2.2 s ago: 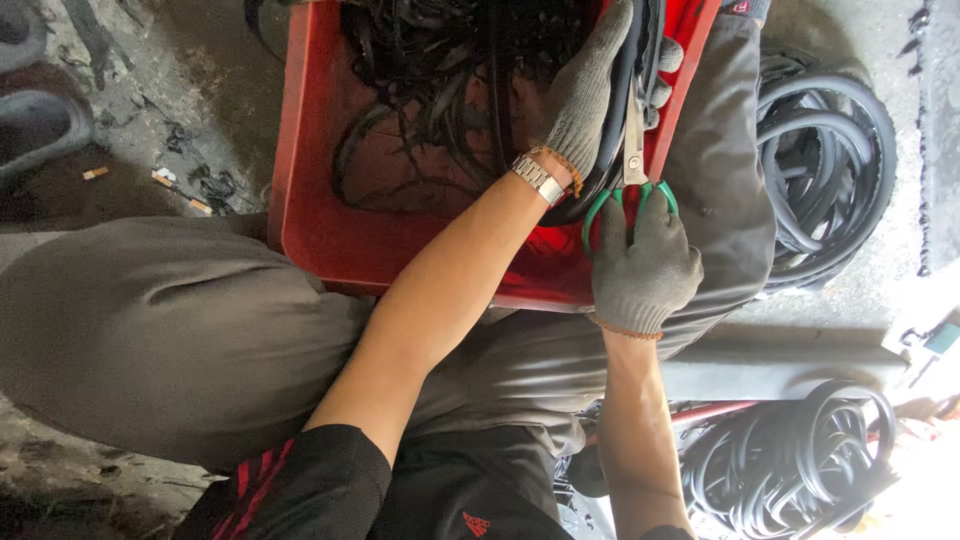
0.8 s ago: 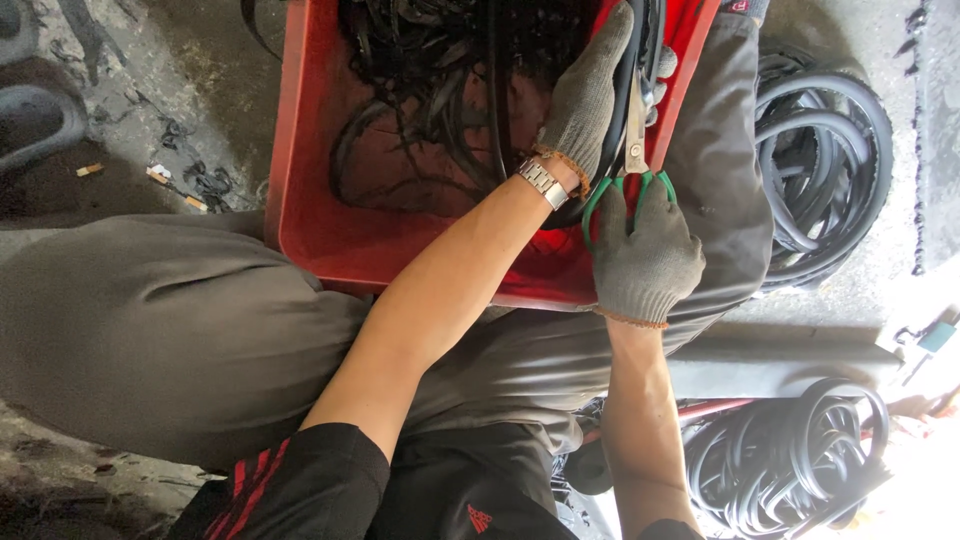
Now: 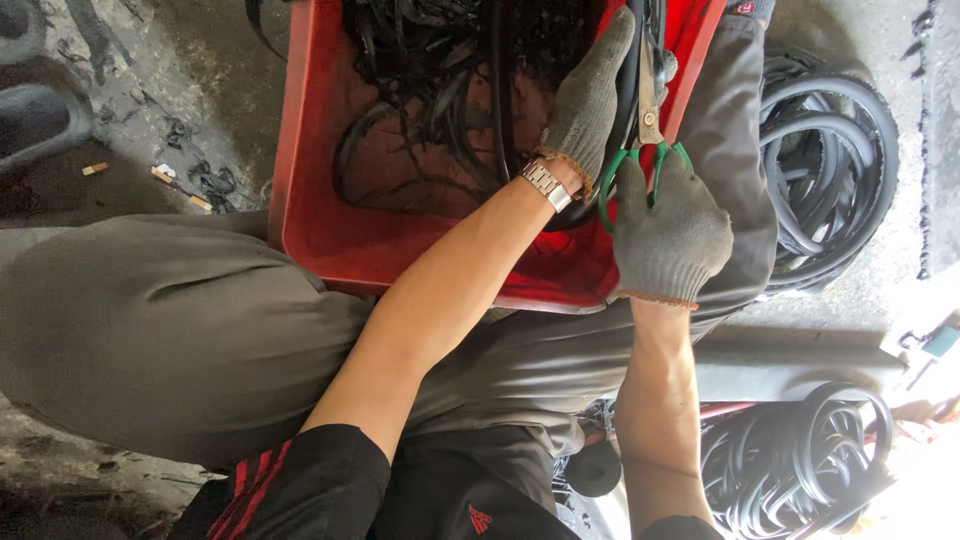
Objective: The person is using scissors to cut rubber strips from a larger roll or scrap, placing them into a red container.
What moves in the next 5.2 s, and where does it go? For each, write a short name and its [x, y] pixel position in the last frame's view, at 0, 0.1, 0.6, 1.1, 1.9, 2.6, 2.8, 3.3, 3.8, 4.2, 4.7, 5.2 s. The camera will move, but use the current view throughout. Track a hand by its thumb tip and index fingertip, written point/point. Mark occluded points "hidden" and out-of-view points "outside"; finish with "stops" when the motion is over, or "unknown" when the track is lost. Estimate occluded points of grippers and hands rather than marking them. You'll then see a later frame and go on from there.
green-handled scissors: [648, 121] [648, 118] [622, 153] [605, 205] [592, 163] [609, 174] [609, 176] [606, 165] [613, 155] [619, 146] [630, 126] [639, 108]
black rubber ring: [618, 90] [617, 91] [586, 94] [603, 69] [586, 73] [599, 66] [605, 70] [607, 70] stops
left hand: [624, 29]/[649, 38] [623, 26]/[650, 42] [532, 6]/[571, 0] [578, 9]/[597, 25] outside/[624, 0] outside outside/[642, 11] outside/[646, 36] outside/[647, 59] [606, 6]/[644, 60] [610, 10]/[652, 64] [608, 5]/[654, 60]
right hand: [628, 159]/[655, 160] [625, 154]/[656, 156] [613, 189]/[634, 188] [580, 242]/[616, 229] [563, 194]/[597, 207] [583, 203]/[610, 214] [582, 204]/[613, 209] [577, 195]/[606, 209] [587, 188]/[613, 195] [591, 179]/[622, 177] [610, 166]/[636, 168] [619, 147]/[643, 150]

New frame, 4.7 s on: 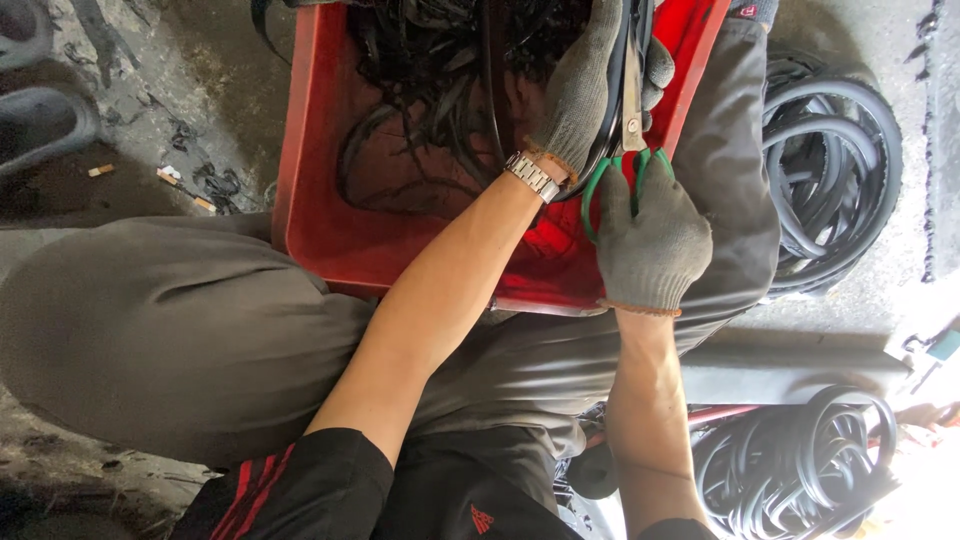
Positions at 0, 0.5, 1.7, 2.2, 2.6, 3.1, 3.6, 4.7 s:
green-handled scissors: [633, 126] [641, 107] [604, 188] [599, 171] [606, 165] [609, 168] [617, 154] [648, 93]
black rubber ring: [615, 72] [615, 71] [592, 76] [599, 78] [600, 78] [602, 77] [604, 79] [614, 75]
left hand: [611, 10]/[654, 64] [609, 5]/[656, 59] [569, 16]/[572, 23] outside/[623, 7] [581, 5]/[615, 19] [594, 6]/[629, 16] outside/[641, 2] [614, 10]/[651, 25]
right hand: [612, 166]/[639, 168] [622, 147]/[646, 150] [585, 223]/[615, 205] [571, 202]/[604, 214] [578, 197]/[609, 204] [585, 200]/[610, 202] [593, 189]/[621, 184] [630, 133]/[651, 149]

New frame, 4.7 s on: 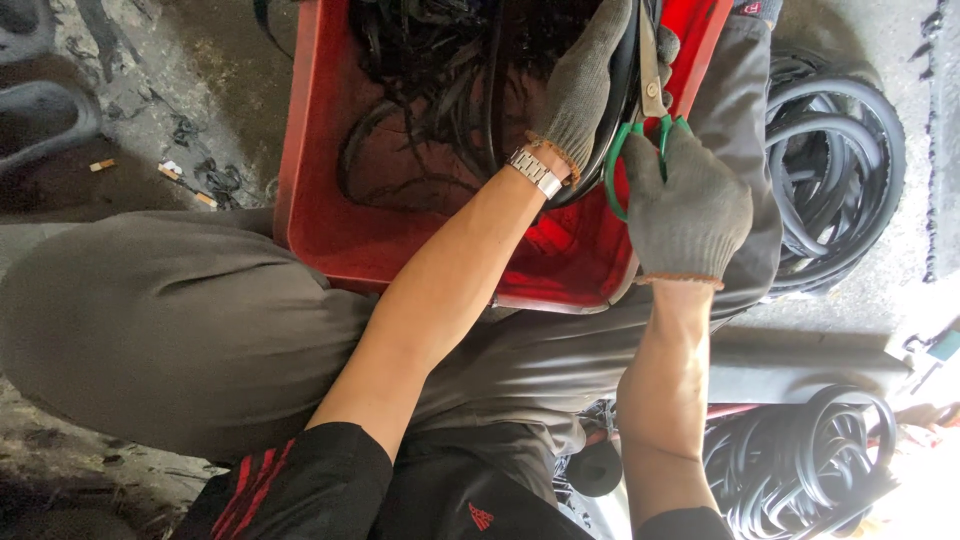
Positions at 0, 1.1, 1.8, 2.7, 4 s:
green-handled scissors: [653, 93] [676, 25] [607, 121] [613, 188] [617, 162]
black rubber ring: [618, 75] [623, 78] [564, 93] [619, 77] [619, 75]
left hand: [620, 9]/[656, 24] [626, 17]/[640, 16] outside outside/[659, 4] [615, 12]/[655, 15]
right hand: [635, 133]/[655, 149] [667, 74]/[695, 97] [603, 161]/[622, 166] [590, 219]/[619, 219] [590, 194]/[617, 199]

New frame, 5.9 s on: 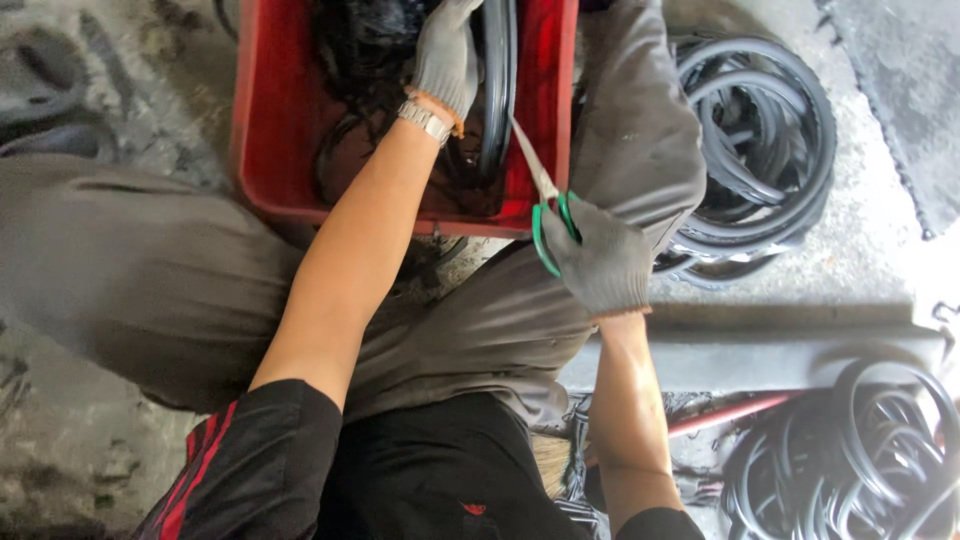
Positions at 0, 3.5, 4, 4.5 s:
red plastic bin: [405, 93] hidden hidden [496, 72]

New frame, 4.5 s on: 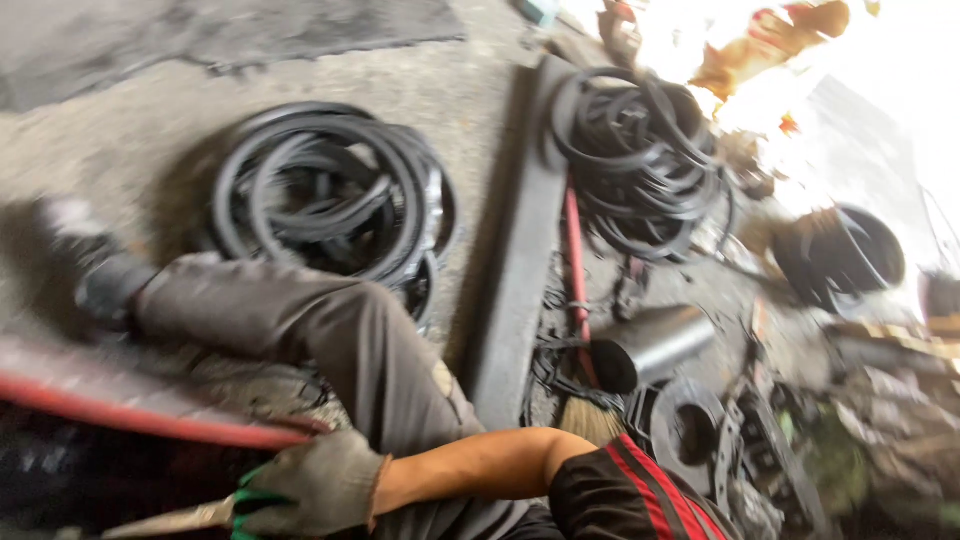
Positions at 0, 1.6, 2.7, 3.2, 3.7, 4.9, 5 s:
green-handled scissors: [218, 513] outside [106, 413] hidden hidden [260, 454] [259, 448]
red plastic bin: [127, 457] outside stops
bunch of black rubber scraps: hidden [92, 435] [92, 435] [145, 404] [201, 462] outside outside
right hand: [265, 531]/[257, 504] outside [130, 431]/[152, 394] [129, 339]/[125, 333] [253, 421]/[265, 409] [298, 480]/[275, 467] [295, 479]/[274, 462]

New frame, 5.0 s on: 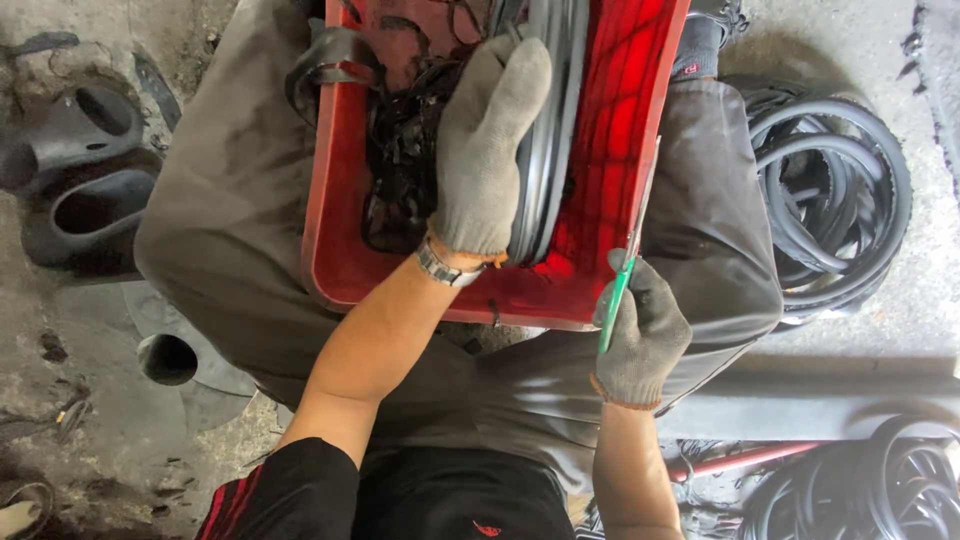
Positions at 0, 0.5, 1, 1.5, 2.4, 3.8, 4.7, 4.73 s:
green-handled scissors: [633, 240] [563, 273] [542, 265] [538, 266] [549, 265] [565, 193] [609, 220] [611, 220]
black rubber ring: [546, 120] [515, 137] [519, 139] [517, 140] [525, 143] [534, 140] [545, 154] [550, 154]
left hand: [524, 67]/[545, 84] [503, 98]/[515, 111] [508, 100]/[511, 68] [501, 102]/[491, 54] [514, 108]/[520, 68] [528, 118]/[517, 70] [541, 110]/[557, 84] [545, 109]/[560, 78]
right hand: [612, 284]/[617, 257] [558, 311]/[572, 282] [532, 307]/[556, 275] [525, 305]/[548, 279] [548, 305]/[562, 273] [555, 236]/[567, 227] [601, 254]/[600, 241] [601, 257]/[600, 243]

